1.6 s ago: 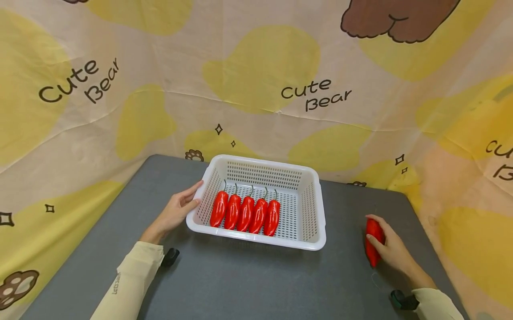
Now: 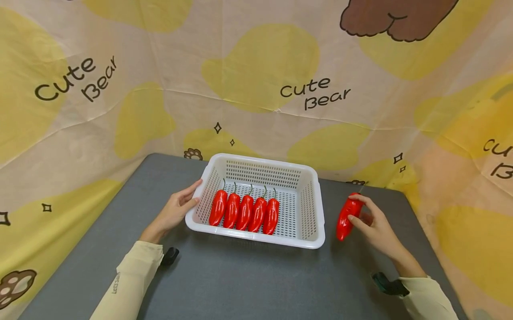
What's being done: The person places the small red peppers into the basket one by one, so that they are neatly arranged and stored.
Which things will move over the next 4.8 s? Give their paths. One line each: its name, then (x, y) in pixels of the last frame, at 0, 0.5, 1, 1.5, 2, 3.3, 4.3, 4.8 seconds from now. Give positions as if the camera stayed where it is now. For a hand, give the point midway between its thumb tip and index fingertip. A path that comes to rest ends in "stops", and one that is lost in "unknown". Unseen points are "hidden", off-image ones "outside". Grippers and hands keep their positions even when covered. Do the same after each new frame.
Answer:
small red pepper: (349, 217) (335, 210) (311, 207) (297, 211) (291, 211) (284, 219) stops
right hand: (346, 209) (332, 200) (307, 199) (289, 202) (283, 203) (275, 212) stops

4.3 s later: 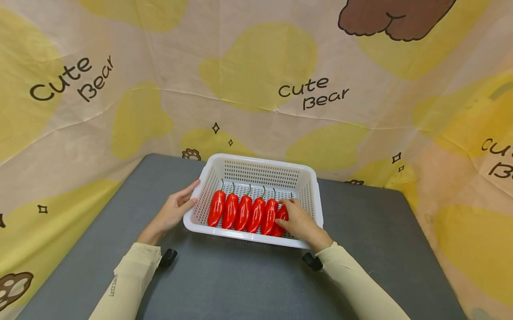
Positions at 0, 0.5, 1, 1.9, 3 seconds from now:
left hand: (196, 190) (196, 190) (196, 191) (191, 194) (177, 192)
right hand: (274, 212) (275, 209) (278, 201) (290, 199) (308, 206)

